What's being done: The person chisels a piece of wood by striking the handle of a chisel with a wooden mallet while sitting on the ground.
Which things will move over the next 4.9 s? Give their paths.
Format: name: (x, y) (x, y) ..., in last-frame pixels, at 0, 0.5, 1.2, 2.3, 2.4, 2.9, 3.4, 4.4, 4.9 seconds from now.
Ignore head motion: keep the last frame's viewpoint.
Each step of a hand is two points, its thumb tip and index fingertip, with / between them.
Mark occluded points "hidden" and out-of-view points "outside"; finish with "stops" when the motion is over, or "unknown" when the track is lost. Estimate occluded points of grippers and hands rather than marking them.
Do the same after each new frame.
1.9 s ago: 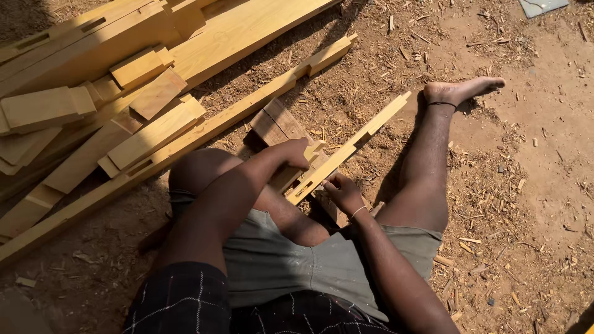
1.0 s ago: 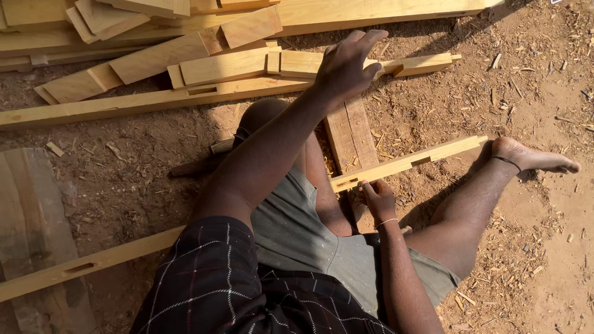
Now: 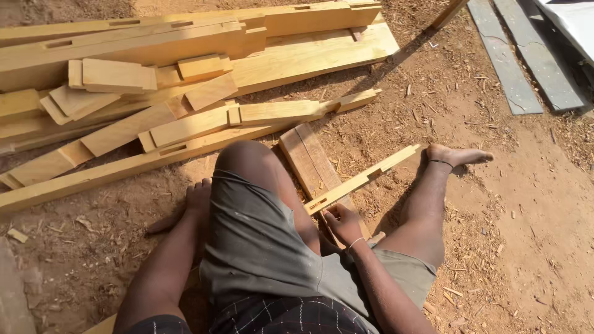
dark wooden mallet: (175, 221) (202, 196) (304, 105) (412, 164) (411, 172) (397, 174) (387, 167) (375, 200) (372, 203)
wide chisel with wooden handle: hidden hidden hidden (333, 125) (317, 129) (310, 131) (302, 129) stops
narrow chisel with dark handle: hidden hidden hidden (320, 137) (306, 141) (288, 153) (295, 154) (341, 174) (342, 176)
left hand: (215, 192)/(213, 184) (212, 188)/(202, 184) (263, 132)/(277, 89) (316, 149)/(322, 122) (305, 143)/(313, 127) (289, 140)/(289, 134) (282, 159)/(280, 153) (328, 189)/(328, 173) (334, 187)/(331, 172)
right hand: (327, 212)/(329, 213) (325, 209)/(328, 209) (343, 178)/(345, 161) (372, 186)/(377, 185) (376, 187)/(378, 187) (366, 190)/(369, 190) (358, 186)/(361, 189) (362, 203)/(360, 207) (360, 206)/(358, 211)

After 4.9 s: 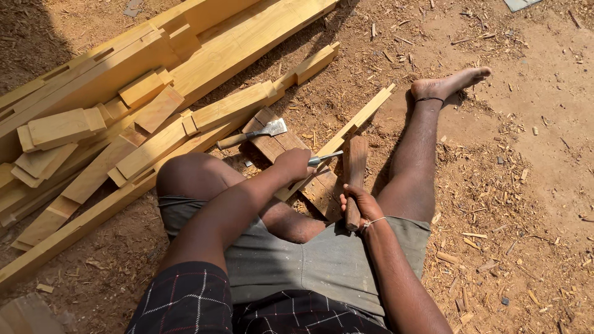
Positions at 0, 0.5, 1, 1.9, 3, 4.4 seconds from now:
dark wooden mallet: (355, 179) (333, 181) (328, 170) (328, 170) (340, 173) (349, 181)
narrow chisel with dark handle: (316, 161) (298, 143) (288, 150) stops
left hand: (311, 176)/(303, 161) (294, 158)/(302, 155) (296, 126)/(293, 108) (305, 299)/(303, 272) (416, 299)/(433, 286) (289, 167)/(299, 162)
right hand: (345, 185)/(346, 191) (318, 215)/(333, 201) (455, 80)/(458, 80) (427, 115)/(429, 111) (326, 197)/(339, 183) (342, 192)/(338, 197)

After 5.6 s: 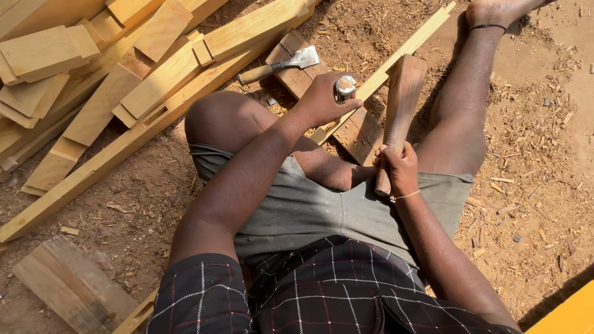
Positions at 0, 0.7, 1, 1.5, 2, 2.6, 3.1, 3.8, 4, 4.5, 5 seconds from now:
dark wooden mallet: (399, 119) (378, 180) (345, 182) (375, 129) (385, 128) (344, 103) (355, 119) (327, 99) (343, 93) (341, 100) (388, 100)
narrow chisel with dark handle: (344, 88) (345, 104) (326, 76) (314, 68) (309, 66) (345, 107) (345, 101) (349, 104) (346, 107) stops
left hand: (360, 104)/(350, 93) (367, 117)/(355, 109) (355, 85)/(347, 76) (346, 68)/(335, 69) (338, 66)/(334, 70) (362, 113)/(356, 110) (368, 107)/(361, 104) (367, 112)/(361, 110) (364, 115)/(359, 113) stops
right hand: (384, 145)/(388, 142) (434, 149)/(452, 142) (434, 146)/(461, 140) (385, 154)/(382, 157) (388, 151)/(386, 154) (431, 127)/(443, 128) (435, 116)/(456, 106) (424, 124)/(441, 116) (429, 125)/(455, 122) (422, 133)/(435, 120) (436, 121)/(453, 112)

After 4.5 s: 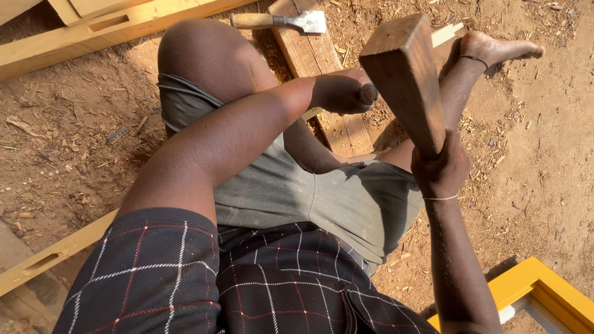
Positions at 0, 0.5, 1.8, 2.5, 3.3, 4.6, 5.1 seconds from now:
dark wooden mallet: (411, 83) (462, 97) (384, 101) (420, 94) (414, 162) (393, 142) (384, 157)
narrow chisel with dark handle: (367, 95) (364, 92) hidden (356, 101) (350, 132) hidden hidden
left hand: (370, 106)/(364, 99) (371, 107)/(367, 102) (368, 109)/(365, 104) (364, 121)/(354, 111) (369, 117)/(360, 114) (428, 133)/(416, 113) (392, 129)/(376, 128)
right hand: (419, 143)/(437, 134) (440, 135)/(461, 131) (440, 140)/(456, 138) (411, 158)/(429, 144) (393, 179)/(387, 177) (367, 186)/(372, 185) (368, 184)/(368, 183)

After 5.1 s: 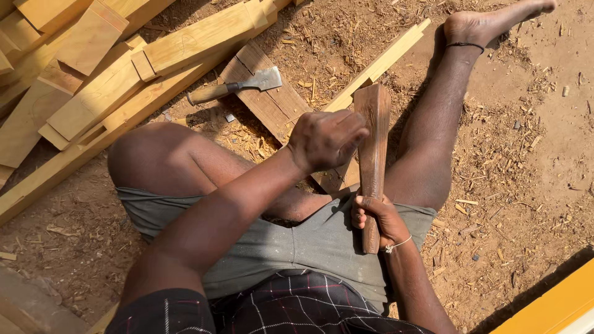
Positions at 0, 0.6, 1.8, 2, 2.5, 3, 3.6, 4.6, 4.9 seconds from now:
dark wooden mallet: (373, 158) (373, 142) (369, 145) (365, 149) (368, 148) (370, 138) (365, 149) (386, 149) (388, 151)
narrow chisel with dark handle: hidden (321, 123) (345, 86) (348, 92) (353, 85) (327, 124) (323, 124) (345, 105) (365, 84)
left hand: (355, 140)/(343, 139) (341, 120)/(330, 120) (357, 95)/(338, 107) (361, 101)/(348, 104) (366, 94)/(348, 103) (348, 122)/(332, 126) (336, 135)/(327, 128) (357, 109)/(346, 112) (363, 100)/(354, 101)
right hand: (359, 190)/(362, 188) (361, 181)/(365, 179) (359, 176)/(360, 181) (356, 174)/(357, 179) (360, 174)/(357, 177) (362, 163)/(364, 169) (365, 172)/(357, 175) (375, 171)/(374, 176) (379, 163)/(377, 167)

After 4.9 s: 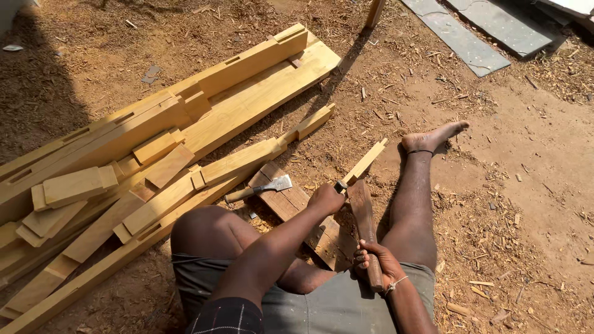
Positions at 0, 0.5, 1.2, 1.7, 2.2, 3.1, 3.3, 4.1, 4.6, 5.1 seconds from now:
dark wooden mallet: (366, 230) (373, 220) (363, 225) (360, 221) (367, 214) (367, 190) (343, 194) (347, 186) (342, 189) (352, 178)
narrow chisel with dark handle: (339, 188) (331, 189) (329, 191) (287, 228) (315, 201) (333, 191) (331, 192) (326, 196) (326, 189) (325, 182)
left hand: (340, 199)/(334, 201) (335, 198)/(329, 198) (330, 196)/(326, 196) (312, 217)/(303, 221) (328, 209)/(315, 203) (339, 197)/(330, 178) (336, 202)/(331, 195) (331, 197)/(328, 198) (334, 196)/(330, 191) (336, 189)/(324, 188)
right hand: (361, 241)/(361, 245) (364, 244)/(362, 245) (361, 241)/(357, 242) (359, 238)/(355, 241) (354, 242)/(357, 244) (376, 246)/(392, 230) (377, 244)/(383, 224) (387, 214)/(391, 208) (385, 214)/(389, 207) (394, 206)/(396, 206)

